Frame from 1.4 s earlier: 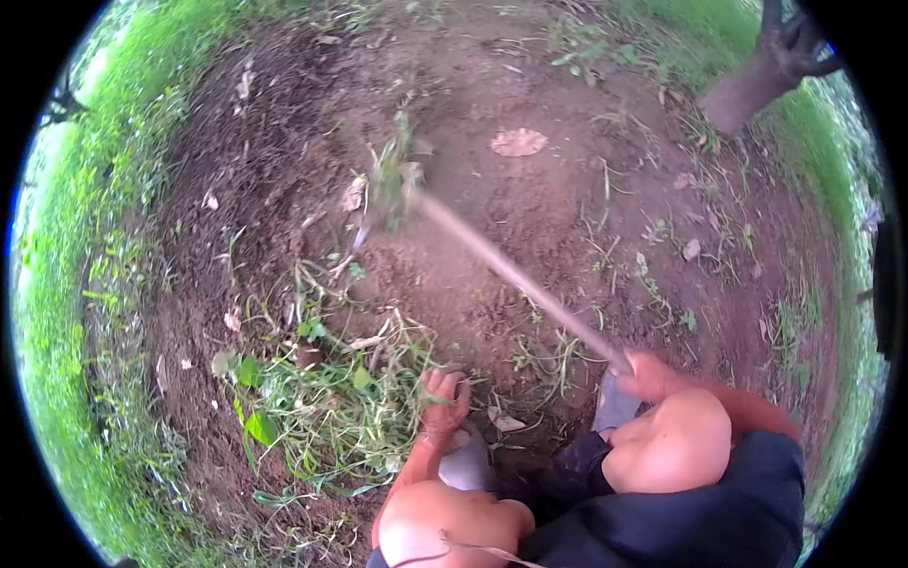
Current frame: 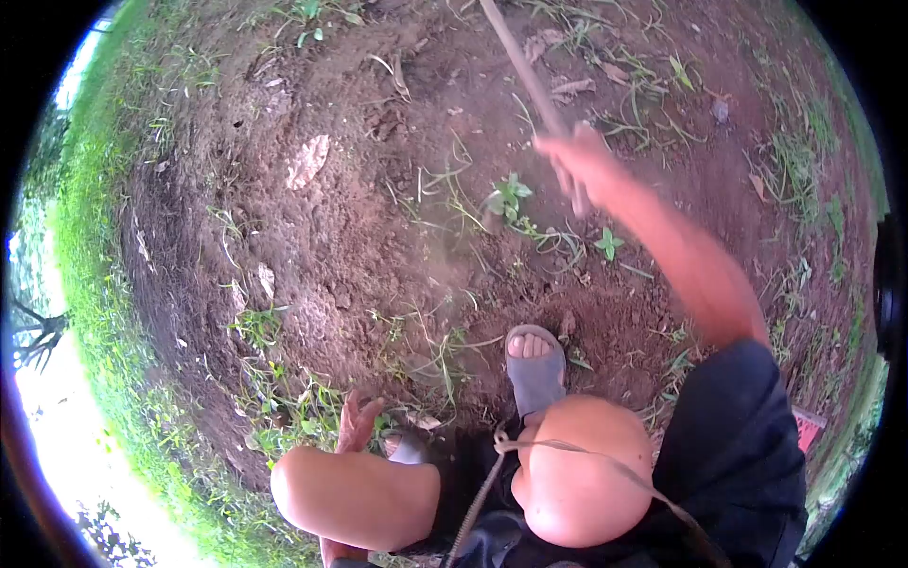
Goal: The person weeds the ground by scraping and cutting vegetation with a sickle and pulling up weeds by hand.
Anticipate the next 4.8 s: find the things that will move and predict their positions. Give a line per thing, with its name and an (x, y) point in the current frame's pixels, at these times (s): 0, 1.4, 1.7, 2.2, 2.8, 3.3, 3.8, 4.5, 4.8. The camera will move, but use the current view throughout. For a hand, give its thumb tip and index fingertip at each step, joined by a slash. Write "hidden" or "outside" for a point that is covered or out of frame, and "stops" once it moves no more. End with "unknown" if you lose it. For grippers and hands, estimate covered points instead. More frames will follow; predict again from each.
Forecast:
long wooden-handled sickle: (522, 68) (618, 235) (648, 134) (670, 134) (505, 132) (395, 49) (403, 35) (416, 21) outside
leafy weed with long thin stems: (308, 17) (308, 17) (308, 17) (308, 17) (308, 17) (308, 17) outside (345, 55) (340, 32)
left hand: (378, 402)/(369, 393) (493, 327)/(496, 306) (464, 306)/(462, 286) (430, 265)/(421, 265) (416, 269)/(425, 261) (395, 270)/(409, 256) (353, 261)/(371, 249) (359, 242)/(363, 244) (360, 240)/(365, 243)
right hand: (536, 141)/(551, 148) (613, 399)/(603, 415) (640, 239)/(622, 265) (631, 225)/(628, 249) (515, 291)/(533, 311) (494, 249)/(531, 274) (439, 82)/(472, 122) (484, 73)/(509, 88) outside

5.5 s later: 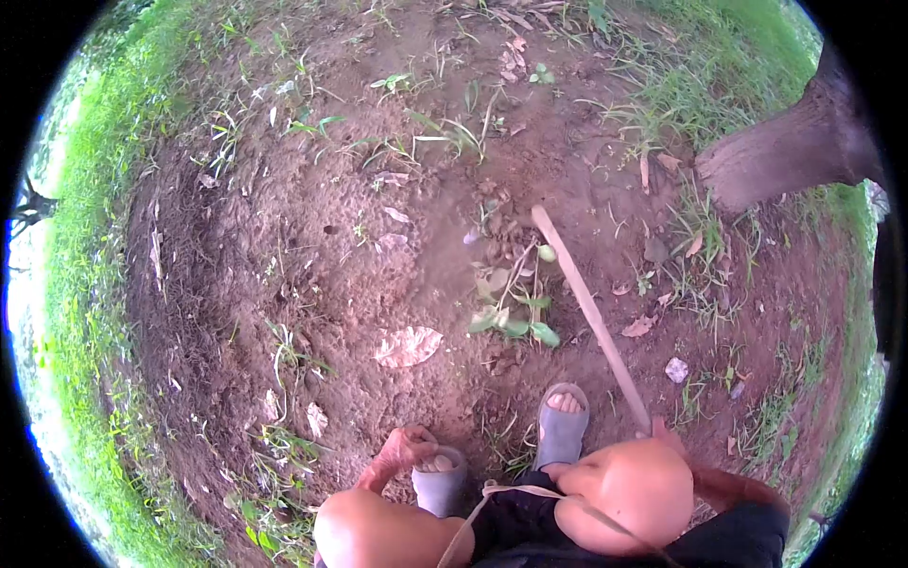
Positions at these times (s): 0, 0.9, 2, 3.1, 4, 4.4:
long wooden-handled sickle: (587, 305) (540, 250) (519, 234) (403, 201) (341, 196) (246, 150)
leafy weed with long thin stems: (514, 310) (495, 321) stops
left hand: (433, 447)/(432, 447) (432, 451)/(430, 445) (419, 413)/(415, 395) (406, 375)/(402, 361) (399, 371)/(398, 354) (396, 372)/(393, 357)
right hand: (635, 437)/(650, 431) (614, 367)/(623, 361) (617, 360)/(616, 315) (498, 312)/(500, 275) (419, 275)/(420, 231) (271, 169)/(286, 168)

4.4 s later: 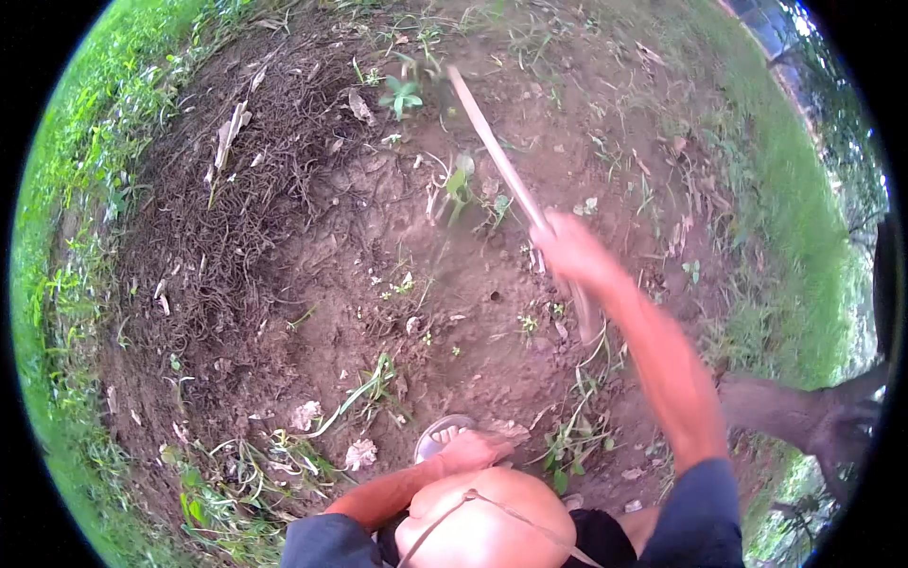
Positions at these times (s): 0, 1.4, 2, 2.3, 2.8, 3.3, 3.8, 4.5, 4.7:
long wooden-handled sickle: (508, 170) (574, 327) (601, 374) (572, 352) (447, 319) (249, 231) (232, 333) (249, 329) (253, 324)
small green rosette weed: (402, 97) (511, 305) (509, 326) (368, 285) stops
bunch of grass weeds: (372, 388) (372, 388) (413, 399) (405, 444) (261, 449) hidden hidden hidden hidden
left hand: (508, 466)/(506, 451) (506, 462)/(518, 440) (400, 406)/(397, 402) (391, 456)/(386, 450) (290, 451)/(272, 447) (288, 454)/(270, 448) (281, 457)/(265, 454) (364, 462)/(365, 462) (370, 461)/(370, 461)
right hand: (536, 232)/(539, 237) (654, 431)/(661, 407) (665, 468)/(675, 454) (625, 462)/(638, 450) (549, 414)/(572, 390) (405, 338)/(436, 303) (355, 342)/(362, 324) (398, 319)/(400, 308) (401, 307)/(404, 295)

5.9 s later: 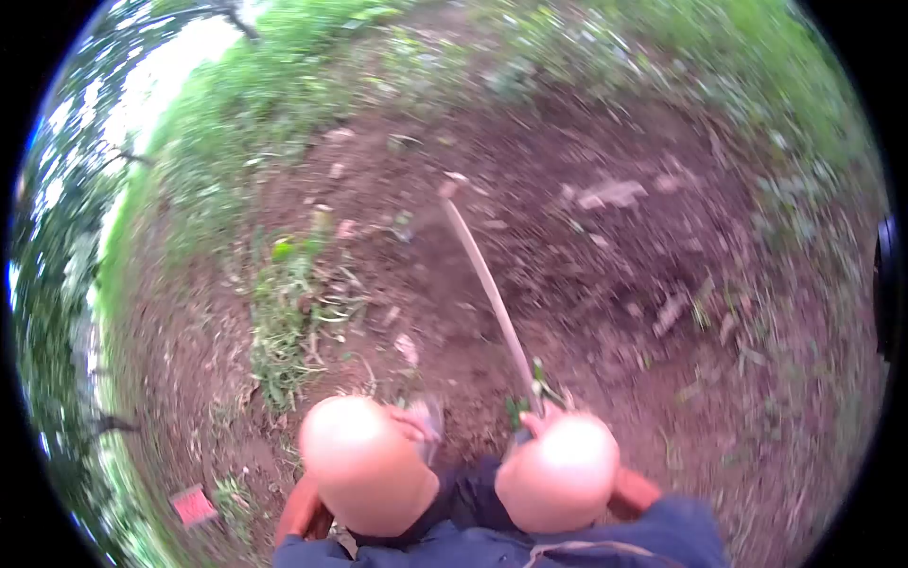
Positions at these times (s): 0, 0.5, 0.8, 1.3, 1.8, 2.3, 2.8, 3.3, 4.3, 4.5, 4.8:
long wooden-handled sickle: (491, 291) (708, 324) (680, 379) (730, 428) (643, 458) (753, 383) (710, 471) (714, 457) (752, 347) (750, 355) (772, 308)
broad-leaved weed clump: hidden (791, 223) (791, 223) (791, 223) (791, 223) (791, 223) (791, 223) (791, 223) (790, 209) (781, 206) (747, 223)
left hand: (396, 449)/(416, 444) (523, 416)/(533, 414) (556, 389)/(562, 380) (563, 372)/(562, 369) (561, 373)/(559, 372) (559, 370)/(557, 369) (558, 369)/(555, 369) (561, 367)/(561, 365) (569, 367)/(568, 362) (564, 364)/(564, 361) (570, 364)/(572, 360)
right hand: (523, 420)/(535, 415) (653, 386)/(647, 399) (614, 461)/(610, 469) (677, 456)/(658, 463) (541, 522)/(526, 529) (718, 424)/(710, 430) (652, 511)/(661, 509) (641, 515)/(664, 510) (722, 390)/(732, 388) (705, 415)/(720, 408) (756, 329)/(759, 325)

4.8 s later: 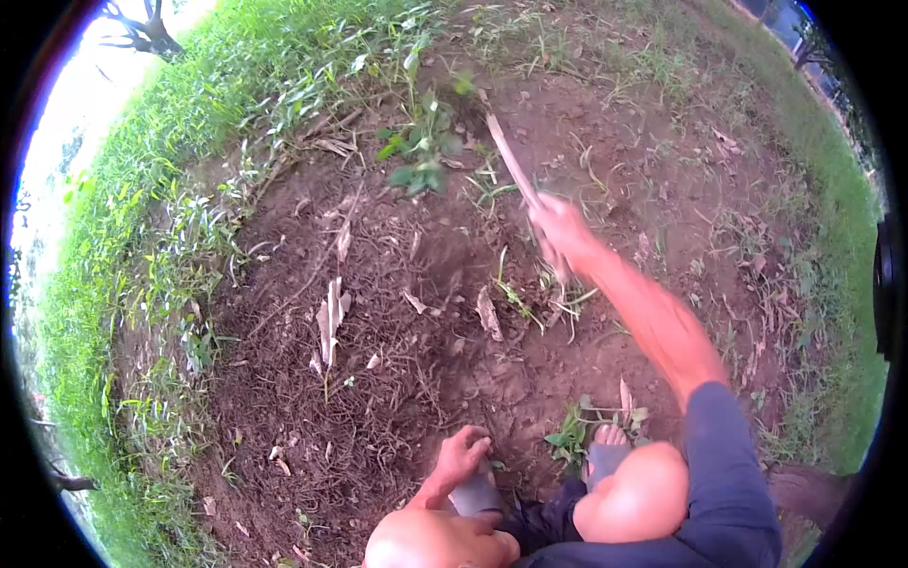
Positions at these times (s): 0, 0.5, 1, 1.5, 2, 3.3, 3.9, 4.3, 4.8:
long wooden-handled sickle: (519, 177) (592, 254) (656, 319) (698, 251) (716, 323) (752, 262) (705, 406) (758, 266) (722, 315)
broad-leaved weed clump: (418, 153) (421, 133) stops
left hand: (488, 440)/(485, 432) (486, 443)/(484, 437) (489, 445)/(488, 440) (482, 451)/(479, 445) (484, 445)/(480, 441) (506, 479)/(515, 453) (557, 473)/(556, 475) (736, 413)/(726, 411) (692, 357)/(685, 341)
right hand: (534, 214)/(532, 200) (637, 361)/(638, 338) (673, 422)/(658, 431) (690, 305)/(690, 321) (723, 420)/(718, 428) (749, 306)/(743, 323) (692, 511)/(692, 513) (747, 326)/(746, 333) (723, 413)/(728, 412)

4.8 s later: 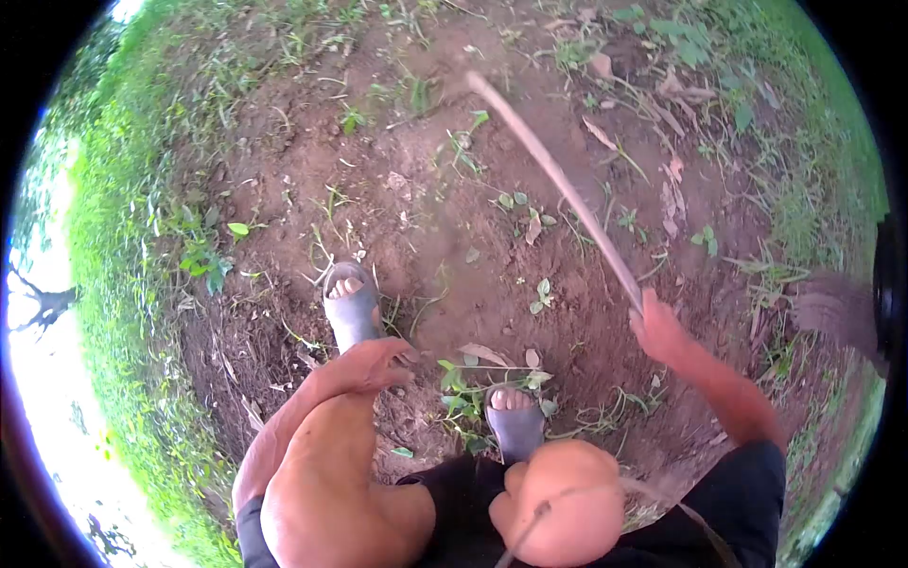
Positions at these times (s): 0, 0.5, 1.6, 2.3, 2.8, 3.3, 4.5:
long wooden-handled sickle: (563, 185) (578, 278) (646, 328) (635, 320) (630, 296) (638, 192) (621, 140)
twig with dry brown leaves: (667, 99) (667, 99) (667, 99) (667, 99) (649, 160) (511, 135) (511, 135)
left hand: (420, 367)/(418, 338) (427, 312)/(435, 295) (462, 275)/(480, 226) (423, 275)/(428, 271) (320, 337)/(327, 333) (354, 274)/(357, 267) (356, 265)/(356, 259)
right hand: (633, 314)/(645, 305) (593, 423)/(595, 428) (572, 414)/(564, 418) (555, 422)/(554, 423) (570, 382)/(572, 389) (585, 327)/(596, 345) (513, 184)/(539, 168)

